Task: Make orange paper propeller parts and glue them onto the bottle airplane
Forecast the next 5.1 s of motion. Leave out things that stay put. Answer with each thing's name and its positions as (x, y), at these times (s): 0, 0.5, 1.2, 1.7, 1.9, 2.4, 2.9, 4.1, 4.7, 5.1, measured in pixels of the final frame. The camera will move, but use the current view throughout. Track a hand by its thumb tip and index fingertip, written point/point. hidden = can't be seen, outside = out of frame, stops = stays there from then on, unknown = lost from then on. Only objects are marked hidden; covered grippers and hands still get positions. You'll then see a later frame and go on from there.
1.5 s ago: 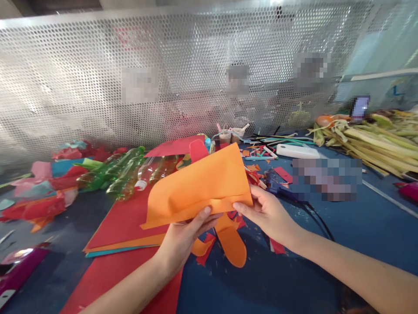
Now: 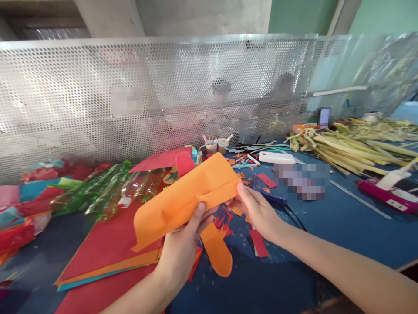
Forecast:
orange paper sheet: (187, 199) (191, 195) (189, 198) (192, 206) (193, 205) (192, 203) (189, 200) (212, 178) (195, 178) (195, 189)
left hand: (204, 203)/(201, 200) (206, 204)/(204, 197) (208, 205)/(204, 199) (213, 209)/(207, 204) (213, 210)/(208, 205) (211, 207)/(206, 202) (209, 204)/(204, 197) (174, 175)/(180, 181) (176, 180)/(170, 176) (174, 191)/(178, 188)
right hand: (238, 182)/(221, 193) (226, 193)/(223, 198) (226, 194)/(230, 206) (220, 216)/(216, 202) (220, 214)/(216, 201) (221, 210)/(219, 201) (231, 191)/(226, 213) (234, 182)/(234, 185) (231, 186)/(230, 197) (240, 176)/(236, 168)

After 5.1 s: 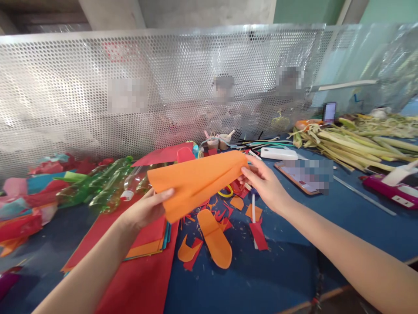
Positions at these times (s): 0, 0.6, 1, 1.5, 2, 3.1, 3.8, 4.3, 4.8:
orange paper sheet: (195, 181) (191, 169) (191, 168) (198, 159) (195, 157) (203, 160) (193, 148) (191, 157) (200, 161)
left hand: (174, 184)/(178, 180) (182, 183)/(185, 174) (190, 188)/(191, 177) (202, 194)/(204, 190) (204, 202)/(206, 188) (211, 206)/(214, 198) (204, 196)/(206, 192) (194, 195)/(192, 192) (188, 191)/(189, 190)
right hand: (240, 169)/(237, 162) (240, 163)/(240, 158) (240, 167)/(246, 161) (238, 170)/(247, 169) (235, 171)/(239, 168) (224, 195)/(225, 187) (234, 173)/(234, 182) (232, 178)/(232, 182) (229, 187)/(230, 184)

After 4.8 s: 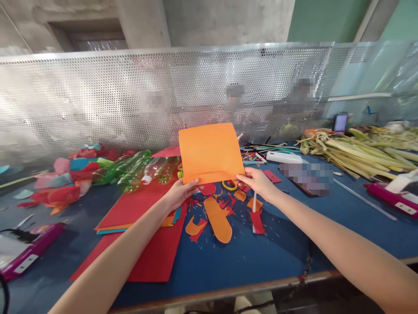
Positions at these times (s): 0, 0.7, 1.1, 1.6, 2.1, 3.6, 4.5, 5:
orange paper sheet: (210, 154) (217, 167) (214, 167) (215, 166) (216, 170) (211, 167) (214, 168) (224, 172)
left hand: (198, 178)/(199, 178) (204, 186)/(204, 183) (205, 188)/(203, 190) (204, 185)/(206, 187) (209, 190)/(209, 185) (205, 188)/(206, 183) (208, 189)/(210, 182) (216, 193)/(216, 185)
right hand: (233, 177)/(234, 175) (222, 187)/(223, 183) (227, 177)/(225, 187) (226, 177)/(226, 189) (227, 184)/(229, 181) (238, 168)/(237, 174) (238, 168)/(238, 170) (223, 189)/(224, 186)

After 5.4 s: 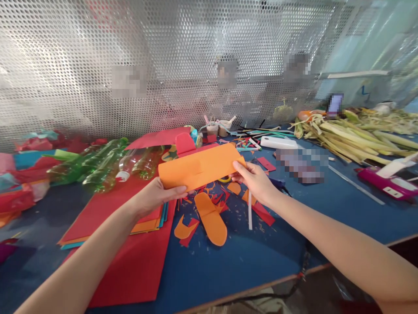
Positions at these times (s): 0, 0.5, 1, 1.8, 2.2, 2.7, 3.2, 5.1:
orange paper sheet: (201, 167) (200, 165) (200, 165) (208, 164) (212, 162) (193, 186) (177, 225) (172, 212)
yellow and red handled scissors: (224, 180) (224, 180) (224, 180) (224, 180) (224, 180) (224, 180) (224, 180) (282, 204)
left hand: (189, 189)/(191, 179) (187, 180)/(186, 173) (188, 181)/(187, 173) (197, 183)/(207, 179) (194, 180)/(203, 178) (134, 152)/(165, 160) (160, 178)/(161, 173) (175, 156)/(181, 146)
right hand: (231, 164)/(229, 170) (230, 166)/(229, 169) (230, 167)/(231, 170) (230, 176)/(228, 168) (235, 162)/(232, 158) (229, 168)/(222, 169) (216, 188)/(214, 189) (287, 199)/(267, 219)

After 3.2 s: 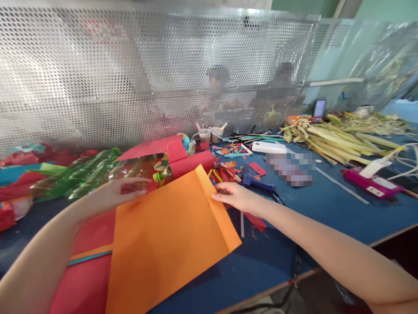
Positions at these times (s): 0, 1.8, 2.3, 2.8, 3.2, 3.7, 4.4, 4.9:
orange paper sheet: (168, 237) (163, 224) (165, 225) (165, 227) (165, 227) (165, 228) (170, 227) (171, 228)
yellow and red handled scissors: (215, 176) (267, 211) (262, 215) (257, 219) (253, 222) (252, 223) stops
left hand: (151, 189)/(153, 183) (166, 166)/(172, 156) (167, 167)/(173, 158) (169, 168)/(177, 159) stops
right hand: (208, 197)/(206, 197) (272, 207)/(258, 226) unknown

